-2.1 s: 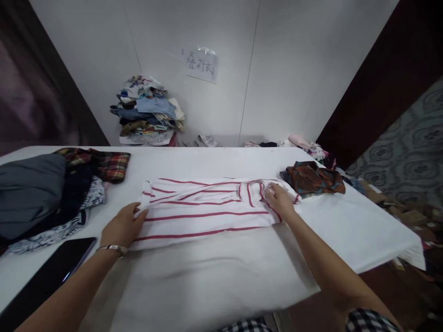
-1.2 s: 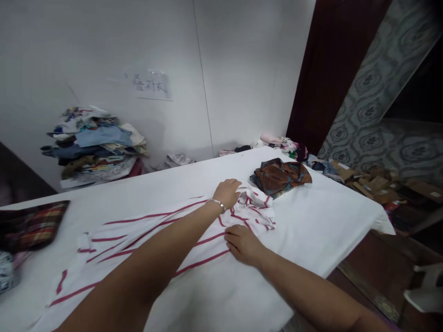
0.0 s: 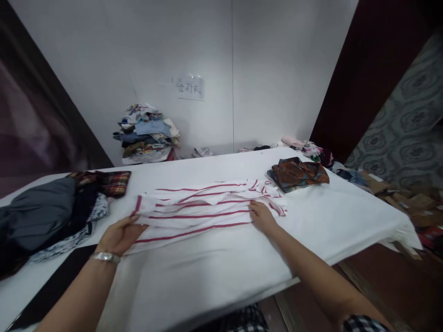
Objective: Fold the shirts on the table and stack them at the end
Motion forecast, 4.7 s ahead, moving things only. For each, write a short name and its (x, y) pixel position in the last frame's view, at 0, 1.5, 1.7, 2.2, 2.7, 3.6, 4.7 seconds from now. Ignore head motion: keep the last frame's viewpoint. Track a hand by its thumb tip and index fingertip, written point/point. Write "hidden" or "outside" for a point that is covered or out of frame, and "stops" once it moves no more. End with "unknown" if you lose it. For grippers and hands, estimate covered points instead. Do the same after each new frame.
white shirt with red stripes: (204, 210) (201, 209) (201, 209) (198, 212) (199, 217) (200, 228) (200, 225)
left hand: (142, 219)/(140, 214) (139, 240)/(154, 236) (137, 241)/(152, 234) (138, 253)/(149, 239) (126, 260)/(144, 246) (152, 204)/(152, 209) (163, 206)/(164, 210)
right hand: (252, 212)/(246, 208) (263, 213)/(261, 209) (264, 204)/(263, 204) (281, 204)/(281, 198) (285, 210)/(280, 206) (236, 192)/(234, 194) (219, 175)/(219, 175)

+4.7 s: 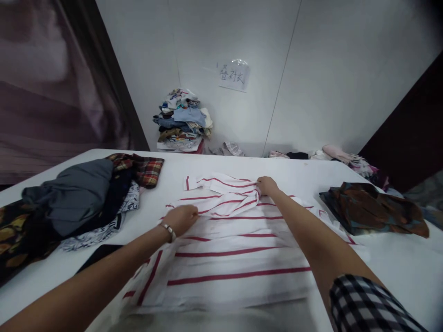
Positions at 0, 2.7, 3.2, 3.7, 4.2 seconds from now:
white shirt with red stripes: (232, 244) (235, 250) (237, 251) (234, 253) (239, 255)
left hand: (195, 211)/(195, 216) (170, 242)/(184, 240) (175, 266)/(186, 257) (189, 263)/(199, 261) (183, 268)/(197, 262)

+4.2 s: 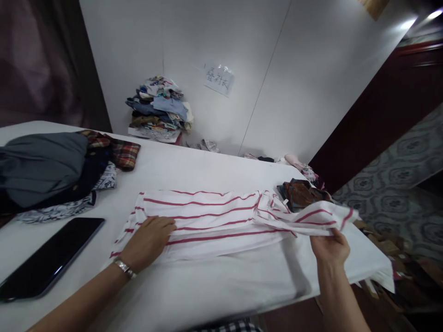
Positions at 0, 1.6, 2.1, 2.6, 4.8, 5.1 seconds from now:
white shirt with red stripes: (215, 222) (208, 227) (211, 227) (214, 225) (202, 226) (212, 224)
left hand: (166, 235)/(178, 232) (156, 209)/(153, 205) (158, 210)/(155, 206) (151, 213)/(148, 205) unknown
right hand: (333, 229)/(335, 221) (258, 194)/(253, 188) (257, 195)/(258, 204) (264, 207)/(265, 211) (234, 217)/(233, 208) (238, 213)/(234, 208)

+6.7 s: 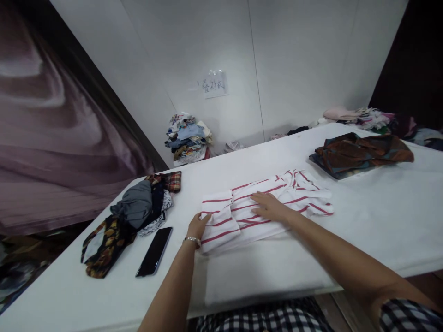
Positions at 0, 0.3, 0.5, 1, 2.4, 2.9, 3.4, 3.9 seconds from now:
white shirt with red stripes: (262, 209) (262, 206) (258, 209) (253, 209) (273, 204) (274, 207) (258, 166) (247, 214)
right hand: (252, 211)/(247, 199) (212, 217)/(215, 196) (218, 224)/(225, 207) (219, 228)/(223, 213) (298, 217)/(299, 210) (286, 209)/(290, 216) (281, 171)/(281, 168) (282, 224)/(271, 217)

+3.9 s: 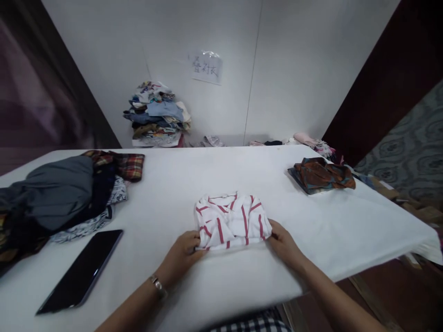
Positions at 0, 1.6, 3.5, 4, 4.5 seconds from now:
white shirt with red stripes: (232, 221) (229, 228) (323, 168) (323, 167) (327, 173)
left hand: (209, 245)/(203, 252) (227, 237)/(224, 220) unknown
right hand: (267, 234)/(256, 226) (238, 228)/(237, 211) (333, 171)/(331, 172) (318, 182)/(320, 173) (296, 187)/(295, 179)

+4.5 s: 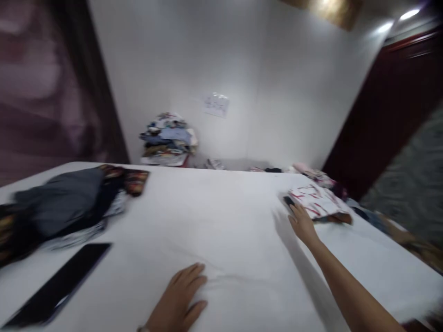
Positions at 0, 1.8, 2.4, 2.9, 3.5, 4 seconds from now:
gray shirt: (62, 200) (67, 161) (213, 237) (220, 236) (203, 246) (204, 240)
left hand: (199, 301)/(209, 280) (117, 150)/(120, 149) (195, 252)/(196, 243) (182, 228)/(184, 230) (149, 254)/(154, 252) (143, 266)/(146, 267)
right hand: (289, 216)/(288, 207) (213, 261)/(209, 247) (239, 228)/(240, 218) (249, 219)/(248, 216) (226, 281)/(224, 248) (279, 247)/(265, 228)

